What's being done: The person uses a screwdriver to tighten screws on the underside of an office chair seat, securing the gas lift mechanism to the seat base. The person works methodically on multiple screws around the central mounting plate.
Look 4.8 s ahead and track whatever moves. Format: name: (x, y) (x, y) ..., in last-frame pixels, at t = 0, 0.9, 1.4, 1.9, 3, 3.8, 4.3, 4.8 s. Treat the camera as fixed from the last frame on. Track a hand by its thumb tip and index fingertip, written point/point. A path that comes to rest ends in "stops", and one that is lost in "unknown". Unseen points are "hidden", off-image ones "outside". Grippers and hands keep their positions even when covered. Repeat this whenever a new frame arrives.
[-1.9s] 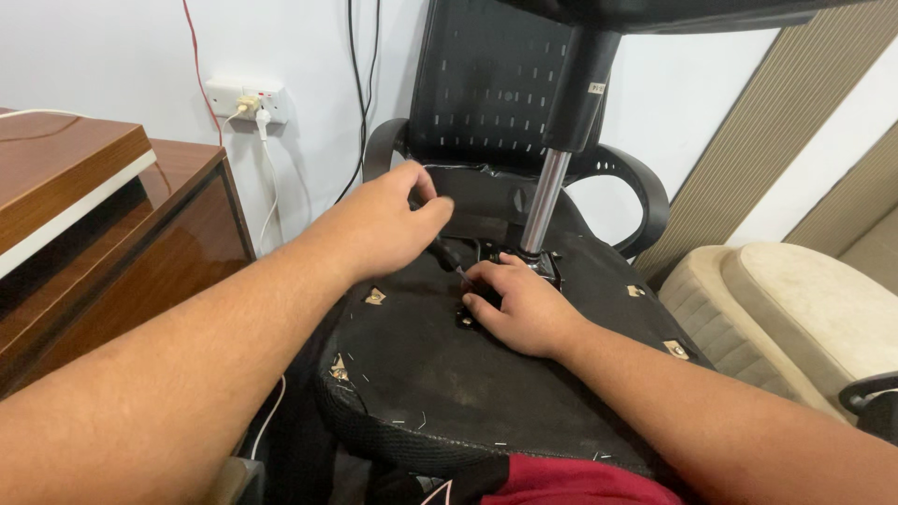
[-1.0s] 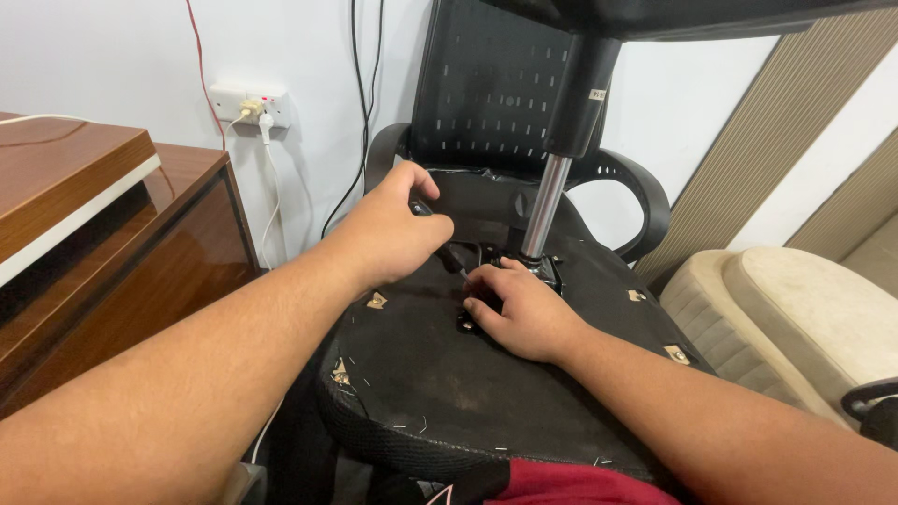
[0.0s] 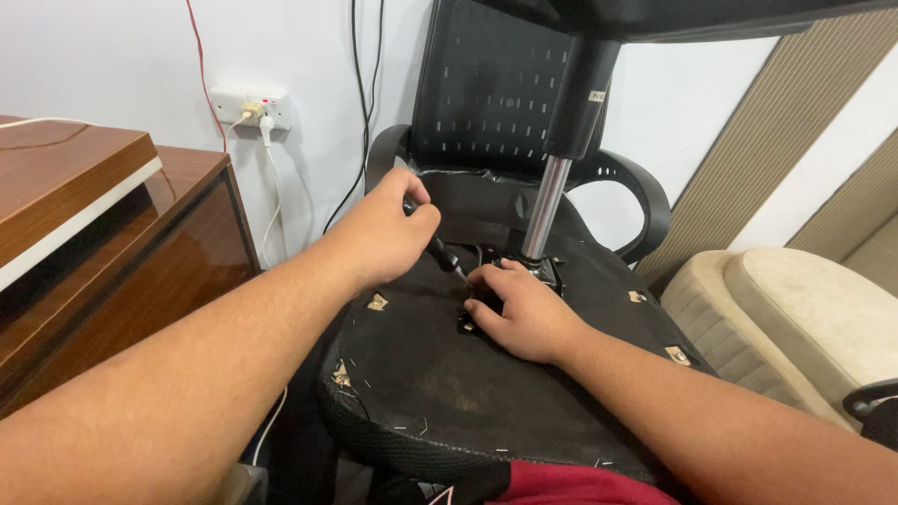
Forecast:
left hand: (433, 212)/(423, 204) (430, 207)/(405, 200) (431, 221)/(407, 191) (443, 218)/(430, 191) (428, 230)/(413, 202) (435, 222)/(419, 193) (429, 221)/(418, 196) (424, 197)/(410, 182)

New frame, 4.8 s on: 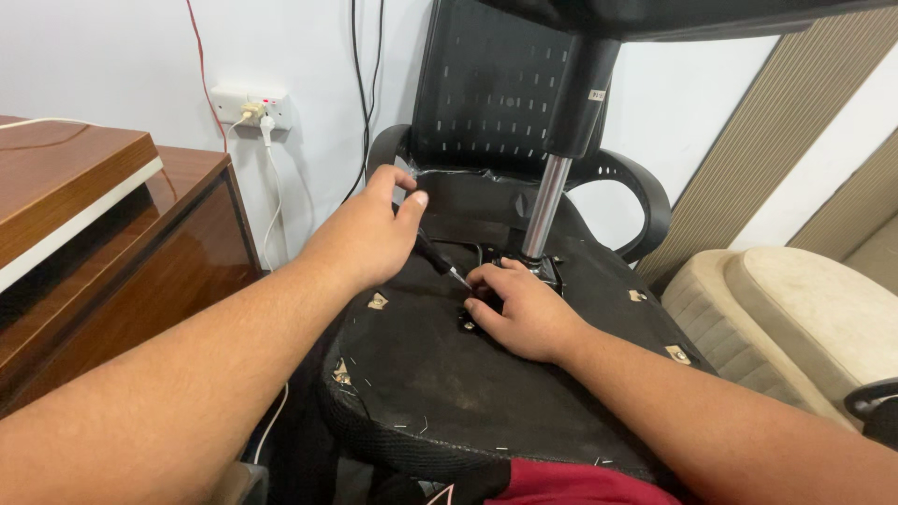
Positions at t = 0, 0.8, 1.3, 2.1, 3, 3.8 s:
black-handled screwdriver: (428, 251) (425, 253) (431, 262) (424, 251) (448, 255) (434, 255)
left hand: (422, 195)/(409, 180) (409, 216)/(398, 192) (434, 212)/(412, 221) (416, 215)/(409, 220) (438, 231)/(431, 201) (427, 214)/(406, 220)

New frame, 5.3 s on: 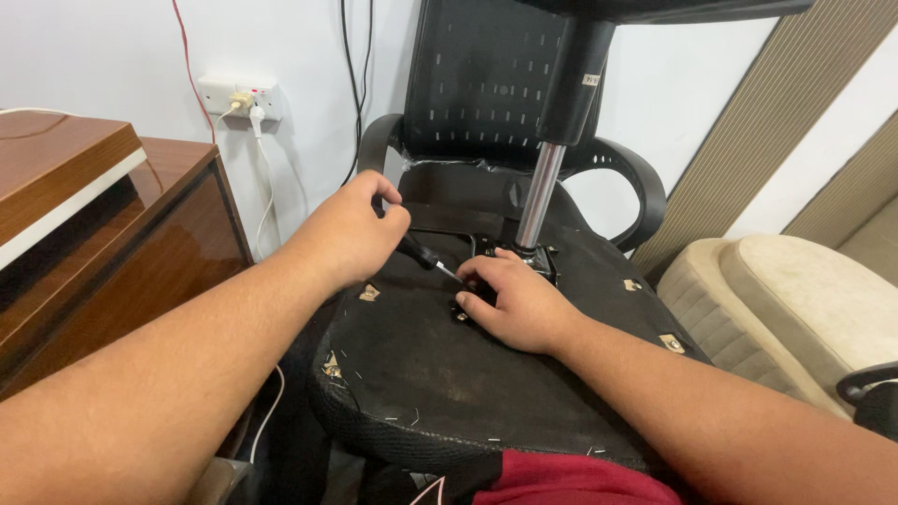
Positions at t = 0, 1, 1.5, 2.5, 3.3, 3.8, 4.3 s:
left hand: (405, 213)/(395, 204) (410, 203)/(395, 226) (408, 222)/(400, 216) (405, 217)/(389, 191) (399, 210)/(391, 210) (399, 206)/(389, 225) (386, 205)/(402, 215)

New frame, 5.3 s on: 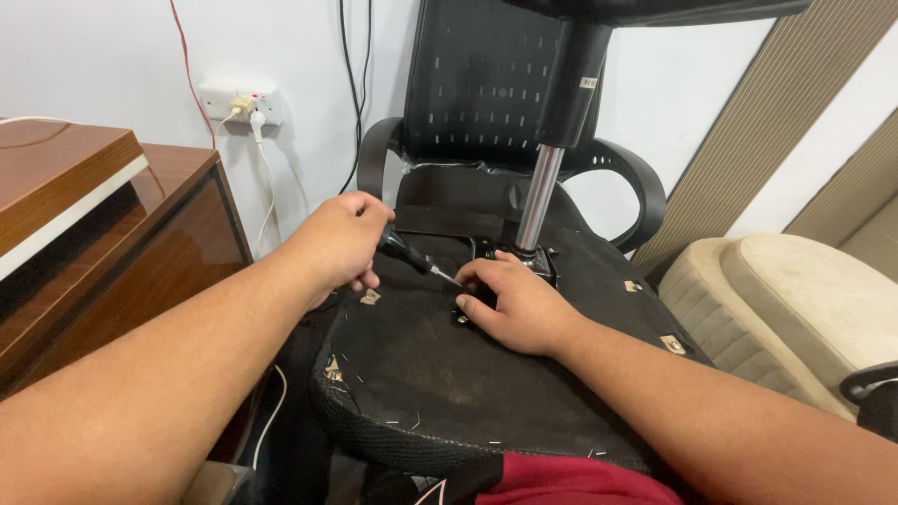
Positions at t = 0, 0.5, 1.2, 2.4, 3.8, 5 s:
left hand: (387, 208)/(390, 221) (395, 218)/(388, 206) (395, 215)/(395, 218) (399, 222)/(397, 234) (399, 205)/(389, 226) (395, 205)/(392, 224)

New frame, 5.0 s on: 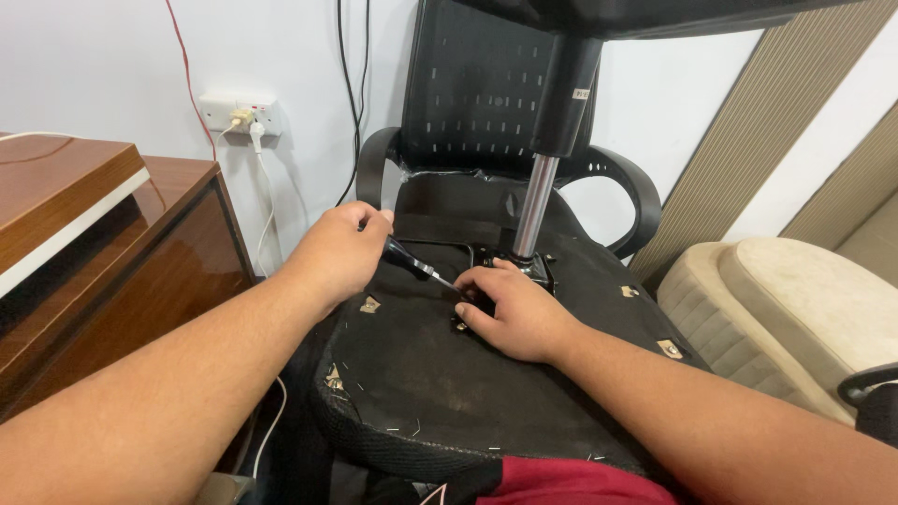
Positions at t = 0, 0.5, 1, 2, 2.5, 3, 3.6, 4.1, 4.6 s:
left hand: (393, 213)/(390, 232) (387, 225)/(386, 229) (399, 228)/(388, 219) (397, 222)/(400, 236) (408, 216)/(389, 233) (418, 231)/(395, 188) (409, 213)/(393, 220) (403, 229)/(398, 212) (400, 211)/(411, 218)

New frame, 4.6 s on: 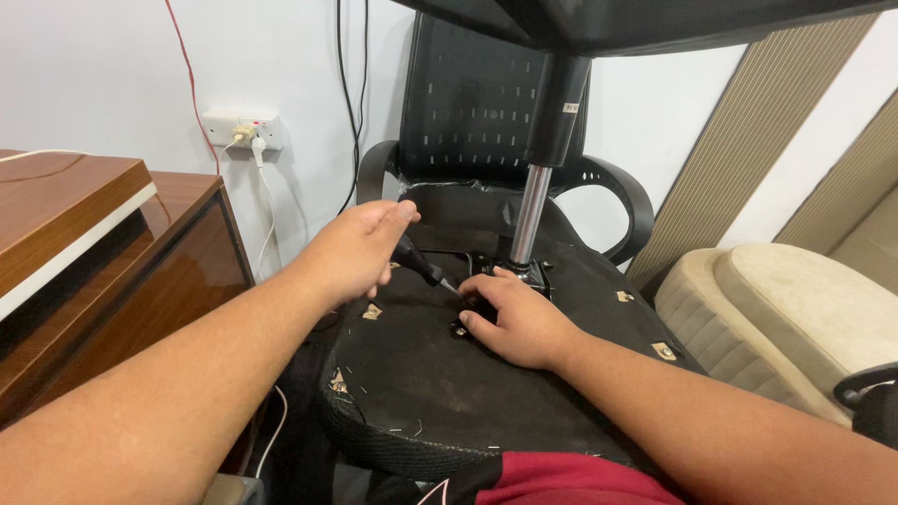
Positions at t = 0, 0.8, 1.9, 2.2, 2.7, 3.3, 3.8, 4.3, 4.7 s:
left hand: (401, 222)/(412, 228) (404, 238)/(406, 226) (402, 229)/(396, 246) (401, 225)/(399, 241) (400, 219)/(413, 233) (397, 243)/(383, 211) (402, 224)/(403, 242) (402, 233)/(390, 221) (405, 232)/(402, 242)

